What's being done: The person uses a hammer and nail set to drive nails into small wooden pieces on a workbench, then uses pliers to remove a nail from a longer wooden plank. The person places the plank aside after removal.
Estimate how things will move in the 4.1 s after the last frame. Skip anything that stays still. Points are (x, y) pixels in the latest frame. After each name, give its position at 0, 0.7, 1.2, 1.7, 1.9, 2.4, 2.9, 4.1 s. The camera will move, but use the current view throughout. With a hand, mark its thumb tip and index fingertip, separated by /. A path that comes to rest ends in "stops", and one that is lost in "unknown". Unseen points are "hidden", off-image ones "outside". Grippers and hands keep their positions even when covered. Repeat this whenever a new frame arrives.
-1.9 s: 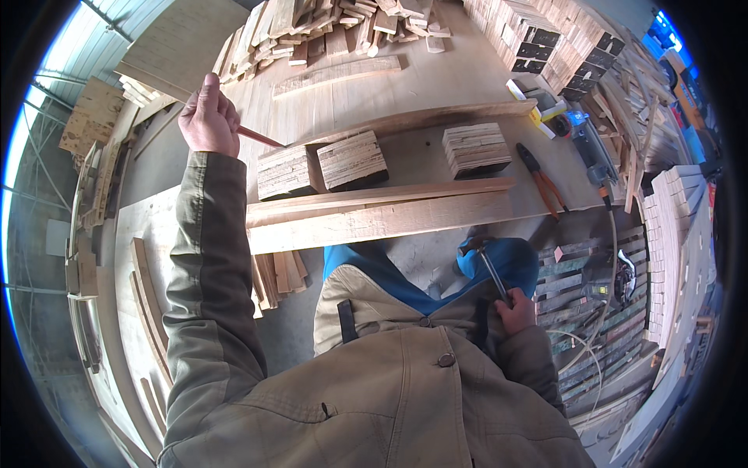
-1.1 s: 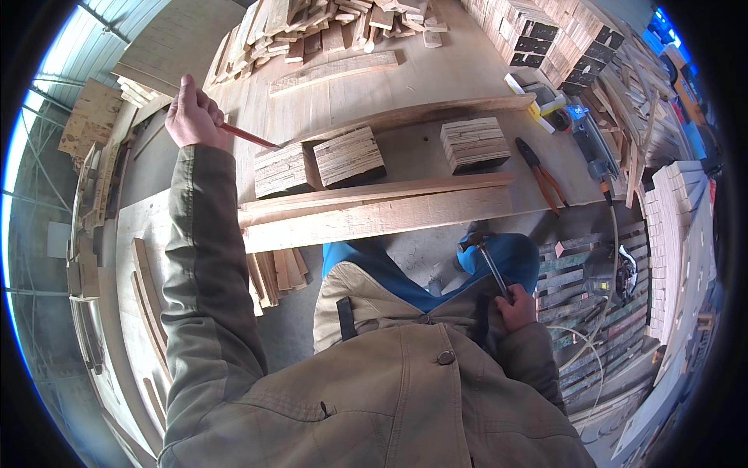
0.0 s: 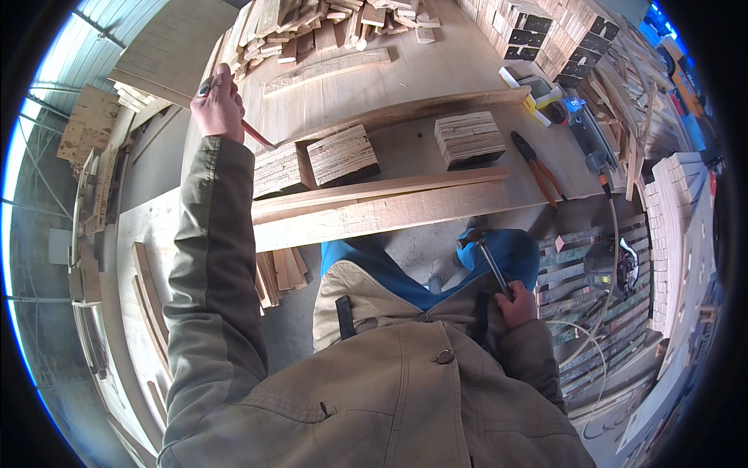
steel claw hammer: (490, 260) (480, 251) (427, 115) (252, 56) (202, 13) (203, 35) (219, 63) (236, 60)
red nail set punch: (247, 126) (246, 132) (221, 96) (221, 90) (228, 88) (229, 88) (230, 93) (237, 94)
left hand: (222, 64)/(230, 82) (223, 70)/(232, 94) (232, 73)/(245, 91) (228, 67)/(242, 89) (239, 68)/(250, 92) (241, 70)/(249, 94) (240, 73)/(251, 96) (246, 74)/(256, 96)
right hand: (497, 296)/(505, 290) (503, 293)/(509, 281) (475, 203)/(473, 166) (347, 95)/(305, 58) (291, 49)/(242, 14) (289, 58)/(236, 28) (302, 75)/(247, 53) (325, 87)/(269, 65)

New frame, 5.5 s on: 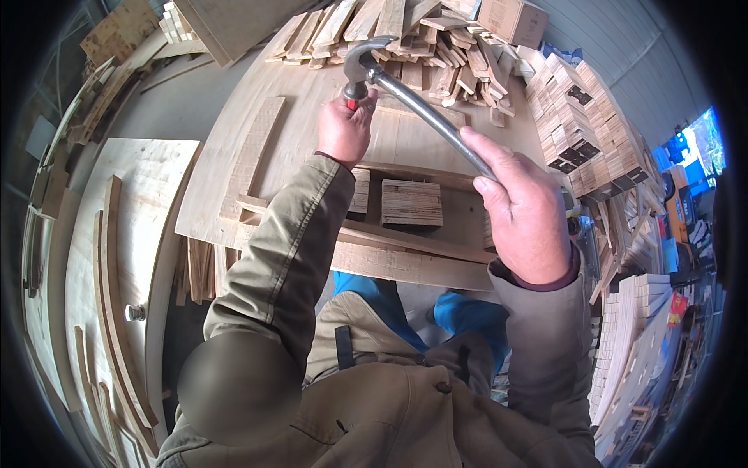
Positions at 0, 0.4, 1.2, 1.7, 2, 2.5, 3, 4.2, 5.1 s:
steel claw hammer: (415, 103) (564, 68) (482, 81) (507, 82) (433, 116) (481, 233) (460, 255) (473, 262) (554, 275)
red nail set punch: (352, 103) (358, 99) (355, 102) (356, 103) (357, 107) (350, 104) (359, 150) (352, 165) (325, 233)
left hand: (375, 92)/(367, 110) (381, 91)/(368, 117) (377, 94)/(365, 119) (376, 97)/(366, 119) (379, 100)/(368, 119) (383, 102)/(366, 118) (368, 74)/(354, 112) (336, 159)/(324, 190) unknown
right hand: (485, 179)/(466, 127) (543, 146)/(569, 91) (497, 161)/(508, 108) (514, 165)/(527, 119) (475, 192)/(470, 147) (490, 289)/(497, 261) (470, 305)/(474, 279) (472, 307)/(481, 287) (536, 311)/(545, 306)

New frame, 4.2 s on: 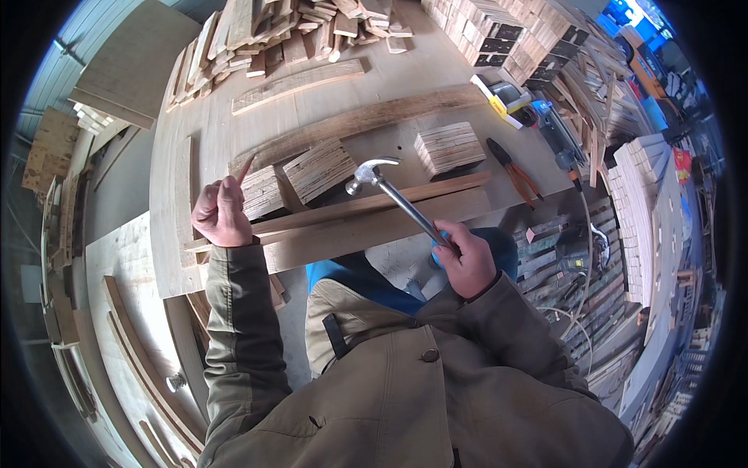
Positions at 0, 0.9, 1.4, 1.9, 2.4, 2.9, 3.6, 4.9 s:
steel claw hammer: (406, 206) (520, 177) (502, 138) (505, 140) (512, 150) stops
red nail set punch: (242, 173) (250, 243) (257, 279) (282, 274) (391, 270) (411, 276) (522, 153) (517, 150)
right hand: (438, 250)/(438, 224) (523, 223)/(531, 213) (517, 167)/(523, 161) (526, 161)/(531, 150) (455, 278)/(458, 254) (438, 293)/(440, 289) (541, 185)/(547, 186) (506, 191)/(513, 173)

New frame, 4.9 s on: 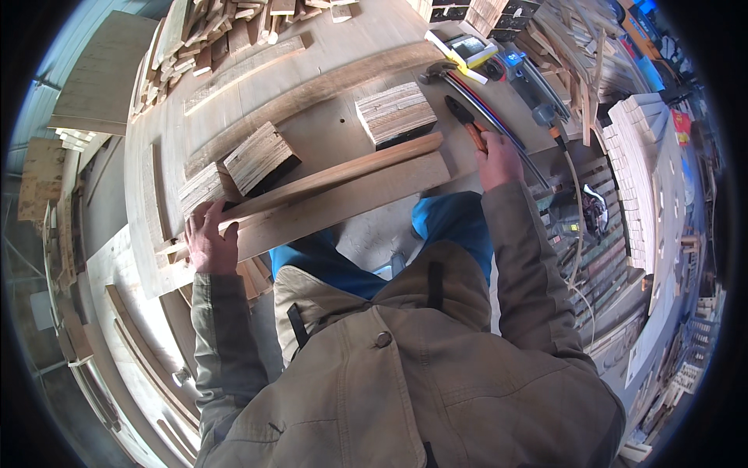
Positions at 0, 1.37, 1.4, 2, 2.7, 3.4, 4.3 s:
orange-handled pliers: (471, 128) (477, 154) (477, 154) (488, 169) (481, 205) (439, 231) (444, 227)
long wooden plank with short cross piece: (289, 192) (307, 195) (306, 195) (306, 190) (310, 199) (311, 209) (315, 213)
left hand: (233, 228)/(221, 201) (271, 228)/(252, 200) (270, 228)/(252, 201) (273, 238)/(254, 205) (269, 234)/(254, 211) (276, 233)/(266, 224) (278, 234)/(269, 223)
right hand: (477, 154)/(484, 134) (480, 183)/(500, 147) (480, 183)/(500, 147) (479, 189)/(480, 181) (467, 230)/(457, 198) (431, 249)/(427, 231) (449, 257)/(444, 225)

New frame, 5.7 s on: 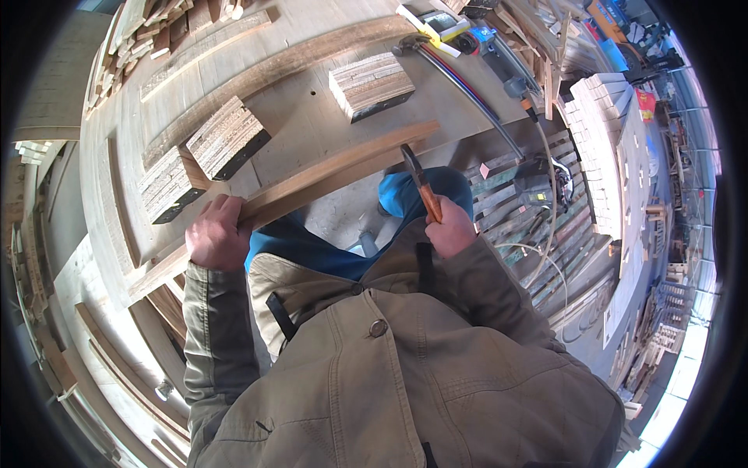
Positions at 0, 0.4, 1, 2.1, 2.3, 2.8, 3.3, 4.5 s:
orange-handled pliers: (424, 190) (417, 194) (408, 194) (444, 176) (443, 178) (440, 183) (414, 181) (436, 182)
long wooden plank with short cross piece: (286, 194) (292, 194) (296, 189) (308, 189) (310, 187) (312, 192) (315, 189) (305, 184)
left hand: (250, 222)/(242, 209) (247, 223)/(241, 213) (243, 225)/(237, 212) (254, 233)/(241, 225) (256, 229)/(241, 223) (255, 236)/(245, 226) (254, 231)/(243, 226) (251, 224)/(238, 219)
right hand: (432, 222)/(427, 200) (419, 223)/(420, 211) (408, 220)/(414, 212) (433, 197)/(444, 200) (432, 199)/(442, 200) (425, 204)/(433, 206) (386, 200)/(393, 201) (426, 204)/(434, 199)

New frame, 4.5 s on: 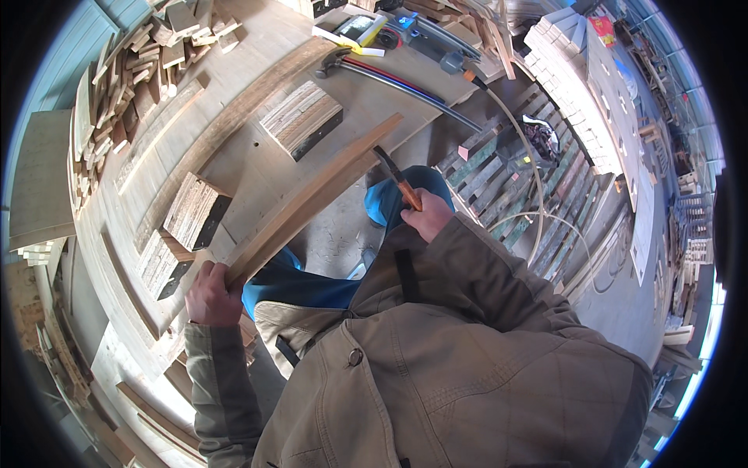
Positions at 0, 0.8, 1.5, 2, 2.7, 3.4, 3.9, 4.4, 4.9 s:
orange-handled pliers: (403, 186) (387, 193) (414, 176) (402, 192) (378, 192) (368, 182) (372, 184) (378, 183) (388, 194)
right hand: (400, 211)/(407, 203) (374, 220)/(379, 216) (428, 202)/(428, 195) (399, 219)/(391, 209) (359, 209)/(359, 207) (347, 190)/(339, 189) (343, 201)/(351, 200) (353, 209)/(360, 200) (379, 229)/(379, 216)

